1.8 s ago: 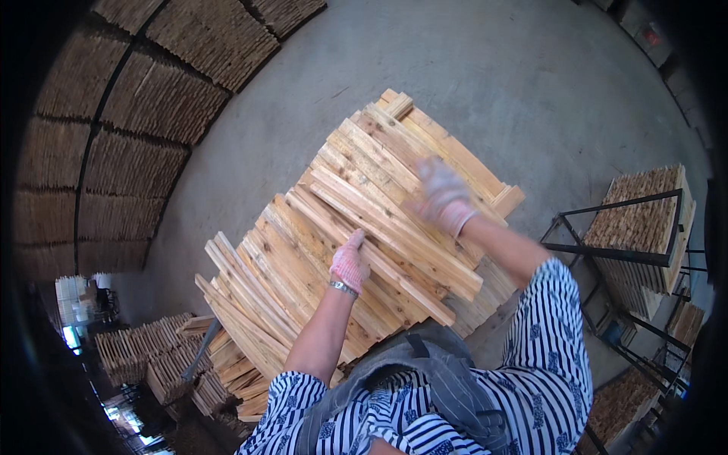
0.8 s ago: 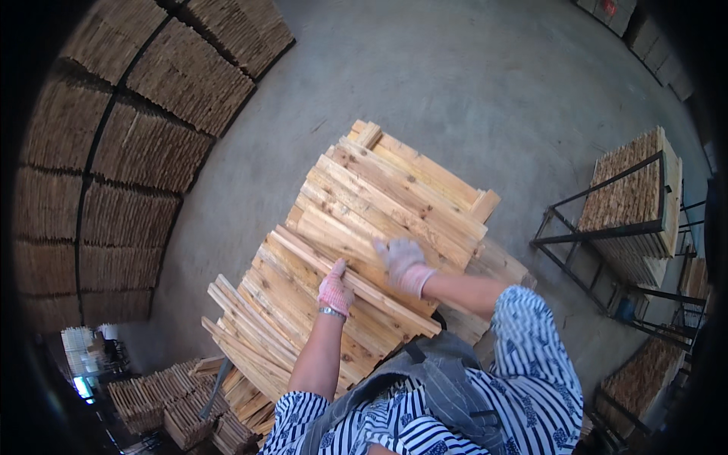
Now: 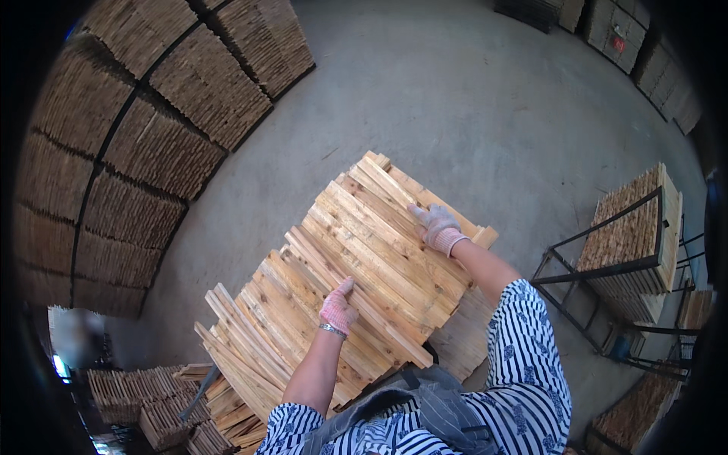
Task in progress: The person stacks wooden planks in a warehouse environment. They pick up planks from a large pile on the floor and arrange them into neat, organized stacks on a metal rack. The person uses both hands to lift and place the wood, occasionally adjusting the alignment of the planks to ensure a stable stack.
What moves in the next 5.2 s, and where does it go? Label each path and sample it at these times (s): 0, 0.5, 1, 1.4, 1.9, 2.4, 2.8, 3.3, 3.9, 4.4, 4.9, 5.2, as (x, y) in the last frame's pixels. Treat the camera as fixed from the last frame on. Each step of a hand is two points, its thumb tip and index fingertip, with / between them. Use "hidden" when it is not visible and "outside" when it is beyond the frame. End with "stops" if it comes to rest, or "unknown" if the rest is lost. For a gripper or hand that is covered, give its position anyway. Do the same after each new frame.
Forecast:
small bunch of narrow wooden planks: (359, 297) (388, 271) (426, 205) (431, 185) (429, 200) stops
large bundle of wooden planks: hidden hidden hidden hidden hidden (270, 442) (270, 442) (271, 438) (267, 451) (260, 452) (210, 450) (194, 402)
left hand: (351, 277)/(354, 275) (366, 256)/(384, 250) (375, 315)/(340, 291) (380, 316)/(343, 290) (370, 307)/(349, 292) (302, 443)/(305, 438) (273, 448)/(290, 452) (278, 437)/(291, 441) outside/(276, 454) outside/(270, 453) outside (221, 417)/(206, 399)
right hand: (421, 229)/(416, 208) (391, 300)/(404, 254) (430, 217)/(434, 187) (434, 187)/(440, 168) (406, 198)/(412, 173) (299, 441)/(296, 437) (261, 425)/(266, 418) (272, 434)/(273, 417) (263, 448)/(277, 436) outside/(252, 442) outside/(192, 432) (242, 421)/(193, 377)

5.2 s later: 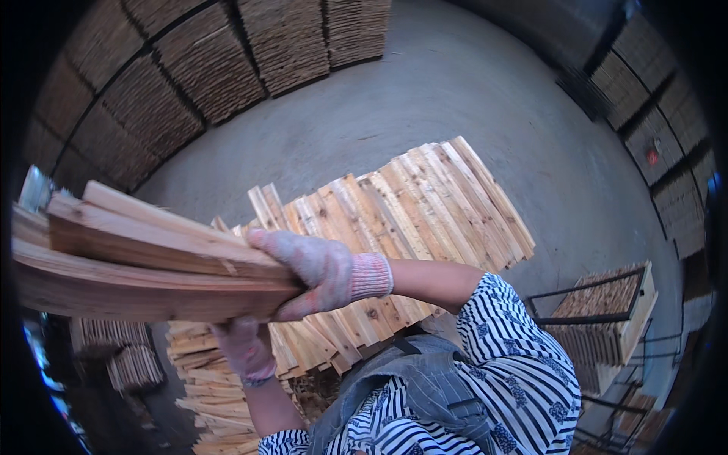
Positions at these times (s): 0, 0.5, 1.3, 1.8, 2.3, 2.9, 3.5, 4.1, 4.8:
large bundle of wooden planks: (210, 279) (352, 212) (374, 243) (373, 247) (373, 241) (377, 247) (261, 327) (239, 404) (232, 398)
light brown wooden plank: hidden hidden (459, 225) (477, 200) (484, 193) stops
pair of wooden slats: (273, 216) (273, 216) (273, 216) (273, 216) (273, 216) (273, 216) (273, 216) (273, 216) (250, 272)
left hand: (237, 315)/(217, 289) (383, 254)/(371, 232) (392, 242)/(362, 247) (385, 243)/(354, 246) (388, 245)/(365, 248) (388, 239)/(365, 250) (262, 330)/(262, 322) (233, 402)/(238, 416) (275, 302)/(258, 304)
right hand: (283, 321)/(251, 230) (368, 257)/(370, 215) (460, 226)/(467, 212) (484, 208)/(481, 191) (489, 198)/(493, 182) (457, 227)/(464, 202) (269, 324)/(251, 295) (240, 404)/(228, 387) (297, 270)/(311, 236)

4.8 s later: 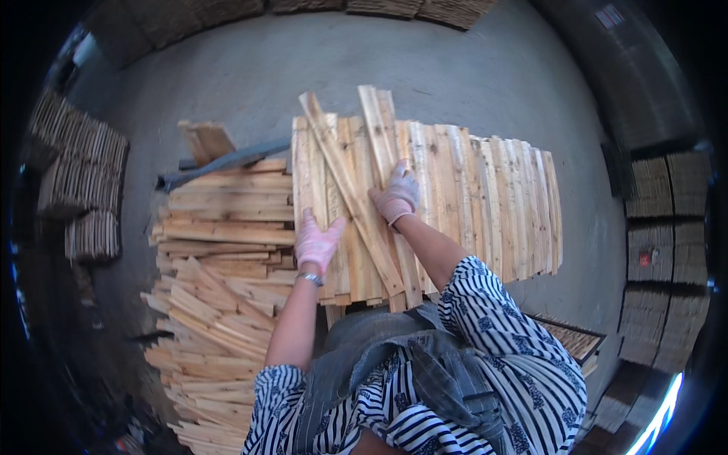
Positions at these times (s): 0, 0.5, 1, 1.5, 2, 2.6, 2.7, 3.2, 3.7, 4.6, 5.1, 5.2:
long narrow wooden slats: (350, 193) (392, 200) (545, 192) (561, 209) (549, 221) (637, 246) (641, 253) (573, 241) (582, 290) (500, 224) (512, 220) (505, 216)
pair of wooden slats: (389, 188) (400, 184) (458, 149) (503, 166) (552, 225) (598, 221) (591, 210) (533, 186) (546, 246) (501, 275) (502, 274) (504, 280)
left hand: (338, 220)/(304, 212) (365, 185)/(344, 181) (428, 157)/(417, 141) (499, 177)/(475, 154) (493, 182)/(479, 165) (553, 206)/(553, 174) (548, 213)/(552, 181) (488, 230)/(494, 206) (516, 256)/(518, 232) (440, 204)/(432, 189) (459, 193)/(451, 186) (452, 193)/(445, 183)
right hand: (374, 192)/(407, 164) (385, 192)/(406, 161) (493, 190)/(479, 135) (496, 211)/(511, 177) (548, 219)/(547, 208) (580, 226)/(597, 206) (562, 224)/(585, 203) (503, 232)/(515, 206) (530, 255)/(527, 239) (501, 268)/(492, 264) (507, 267)/(489, 265) (510, 269)/(491, 267)

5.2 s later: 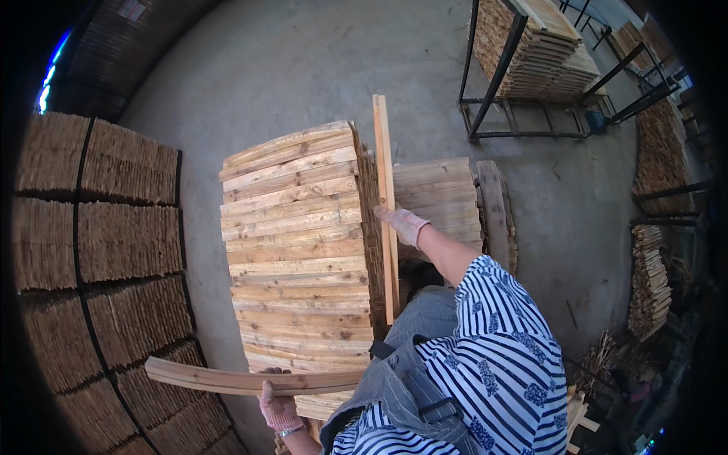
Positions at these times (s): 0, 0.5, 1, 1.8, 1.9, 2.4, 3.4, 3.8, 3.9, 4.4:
long narrow wooden slats: (257, 383) (266, 395) (279, 409) (303, 404) (312, 408) (318, 403) (389, 411) (413, 382) (404, 370) (401, 357)
pair of wooden slats: (387, 209) (393, 210) (392, 219) (373, 234) (384, 228) (383, 240) (293, 253) (322, 282) (318, 279) (312, 275)
left hand: (266, 382)/(265, 370) (269, 390)/(271, 380) (267, 408)/(273, 398) (276, 418)/(281, 410) (282, 419)/(287, 409) (292, 417)/(299, 406) (376, 414)/(377, 407) (402, 377)/(402, 372) (392, 368)/(392, 359) (386, 356)/(383, 340)
right hand: (369, 210)/(375, 219) (376, 211)/(381, 214) (373, 219)/(384, 223) (356, 229)/(374, 226) (371, 230)/(382, 226) (367, 245)/(376, 247) (310, 277)/(303, 250) (340, 267)/(311, 265) (338, 263)/(309, 263) (335, 258)/(304, 258)

